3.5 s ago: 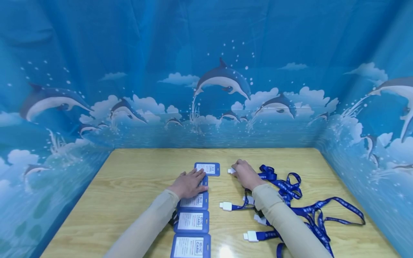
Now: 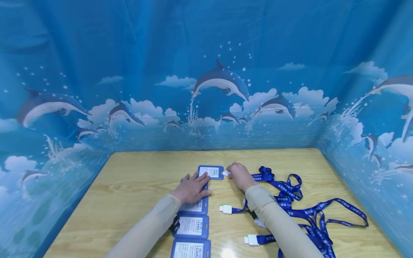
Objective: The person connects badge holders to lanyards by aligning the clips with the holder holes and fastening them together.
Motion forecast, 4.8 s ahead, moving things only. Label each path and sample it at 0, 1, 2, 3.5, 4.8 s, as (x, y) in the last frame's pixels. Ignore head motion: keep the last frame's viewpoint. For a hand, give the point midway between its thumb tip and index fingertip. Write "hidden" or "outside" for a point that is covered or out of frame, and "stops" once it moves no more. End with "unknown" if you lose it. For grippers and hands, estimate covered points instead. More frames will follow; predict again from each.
right hand: (226, 174) (225, 173) (225, 173) (227, 169) (236, 188)

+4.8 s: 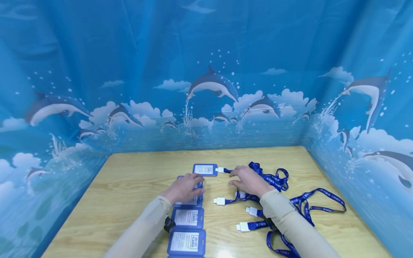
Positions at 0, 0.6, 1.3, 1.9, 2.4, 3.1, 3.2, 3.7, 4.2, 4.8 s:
blue lanyard with white clip: (237, 199) (237, 198) (243, 182) stops
right hand: (229, 181) (216, 202) (220, 181) (224, 176) (224, 177) stops

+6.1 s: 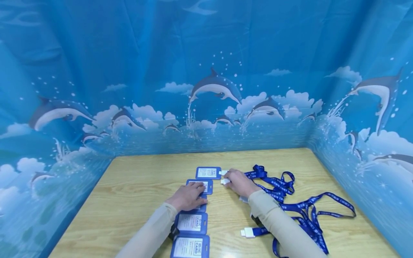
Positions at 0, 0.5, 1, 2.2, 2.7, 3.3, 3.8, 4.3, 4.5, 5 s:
blue lanyard with white clip: (248, 183) (249, 184) (249, 183) (255, 185) (257, 186) stops

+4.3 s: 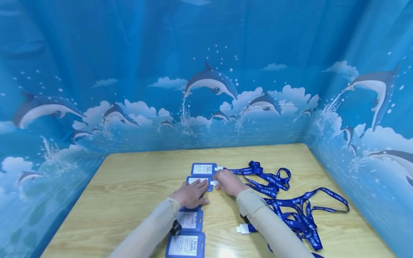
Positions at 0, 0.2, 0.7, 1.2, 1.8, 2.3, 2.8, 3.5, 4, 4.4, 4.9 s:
blue lanyard with white clip: (254, 185) (254, 185) (254, 185) (235, 183) stops
blue lanyard with white clip: (296, 201) (296, 201) (296, 201) (296, 201) (296, 201) (293, 202) (291, 201) (290, 201) (288, 200) stops
right hand: (213, 184) (213, 184) (214, 184) (220, 172) (236, 178) (238, 195) (239, 194) (237, 192) (235, 192) stops

